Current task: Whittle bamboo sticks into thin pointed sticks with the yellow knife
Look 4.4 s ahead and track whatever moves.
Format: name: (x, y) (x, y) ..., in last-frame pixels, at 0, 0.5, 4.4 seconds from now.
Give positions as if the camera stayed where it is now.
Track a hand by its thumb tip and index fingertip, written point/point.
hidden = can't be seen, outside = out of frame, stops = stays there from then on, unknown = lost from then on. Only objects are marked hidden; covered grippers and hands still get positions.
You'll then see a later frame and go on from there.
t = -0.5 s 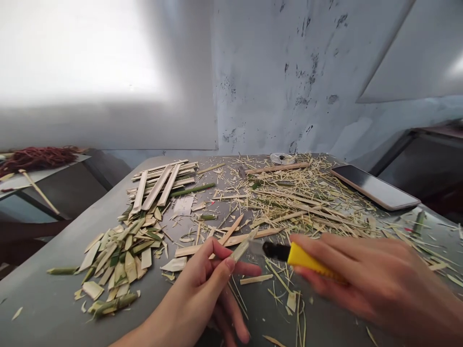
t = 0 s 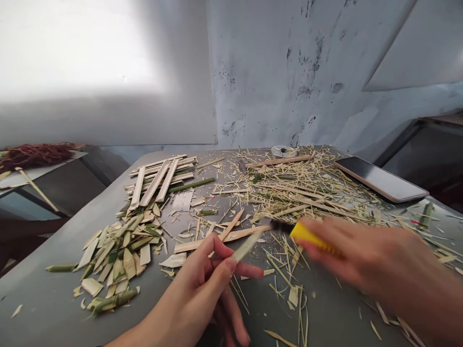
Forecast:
yellow utility knife: (307, 236) (301, 261) (306, 258)
right hand: (314, 240)/(311, 230) (303, 271)/(290, 249) (308, 264)/(298, 247)

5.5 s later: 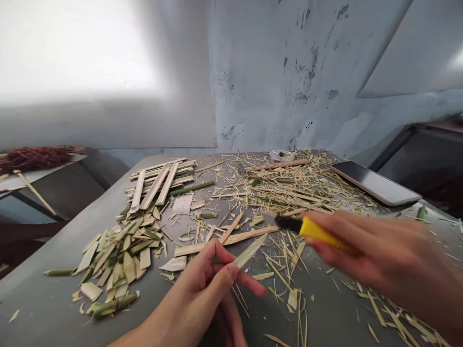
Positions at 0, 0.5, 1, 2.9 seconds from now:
yellow utility knife: (315, 231) (301, 266) (313, 216) (313, 221)
pointed bamboo stick: (247, 254) (245, 251) (252, 262) (257, 261)
right hand: (321, 233)/(315, 219) (305, 273)/(292, 253) (319, 227)/(315, 216) (321, 232)/(311, 219)

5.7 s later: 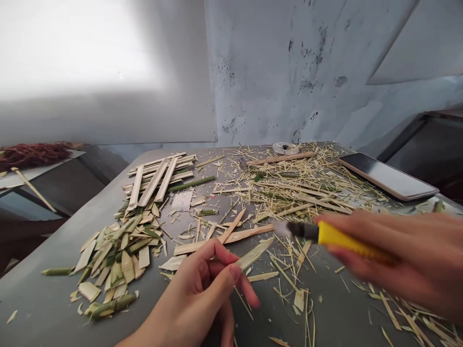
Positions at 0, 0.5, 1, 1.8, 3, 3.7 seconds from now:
yellow utility knife: hidden hidden (311, 261) (336, 183) (405, 151) (306, 215)
pointed bamboo stick: (252, 255) (252, 253) (248, 250) (246, 248) (253, 263) (247, 264)
left hand: (251, 255)/(234, 274) (251, 257)/(235, 274) (242, 256)/(235, 271) (244, 250)/(231, 267) (248, 263)/(246, 285) (223, 261)/(241, 278)

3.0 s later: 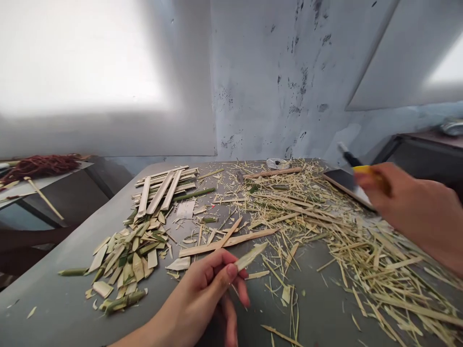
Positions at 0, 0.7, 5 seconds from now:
yellow utility knife: (363, 172) (295, 222) (335, 259)
pointed bamboo stick: (249, 257) (243, 256) (337, 217)
left hand: (244, 256)/(243, 277) (225, 251)/(239, 271) (155, 273)/(172, 243)
right hand: (347, 187)/(360, 194) (295, 230)/(299, 223) (377, 157)/(346, 175)

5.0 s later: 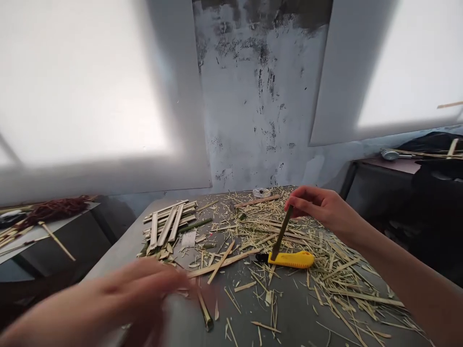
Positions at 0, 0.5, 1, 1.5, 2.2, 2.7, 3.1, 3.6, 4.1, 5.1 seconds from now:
yellow utility knife: (288, 259) (288, 259) (281, 260) (276, 236) (276, 246) (269, 258) (272, 242) (282, 232) (295, 215) (291, 225)
pointed bamboo stick: (282, 232) (262, 240) (230, 253) (232, 244) (242, 233) (245, 230) (244, 232) (251, 238) (262, 253) (253, 243)
left hand: (188, 273)/(191, 260) (270, 281)/(268, 240) (235, 274)/(239, 281) (241, 269)/(246, 262) (247, 251)/(248, 259) (239, 247)/(241, 257) (239, 246)/(236, 252) (246, 254)/(251, 264) (256, 268)/(252, 285) (253, 259)/(250, 275)
right hand: (289, 200)/(287, 207) (262, 225)/(252, 225) (282, 264)/(276, 251) (278, 248)/(277, 236) (272, 252)/(272, 248) (265, 264)/(266, 260) (265, 248)/(273, 244) (280, 235)/(285, 235) (289, 221)/(302, 225) (286, 228)/(295, 232)

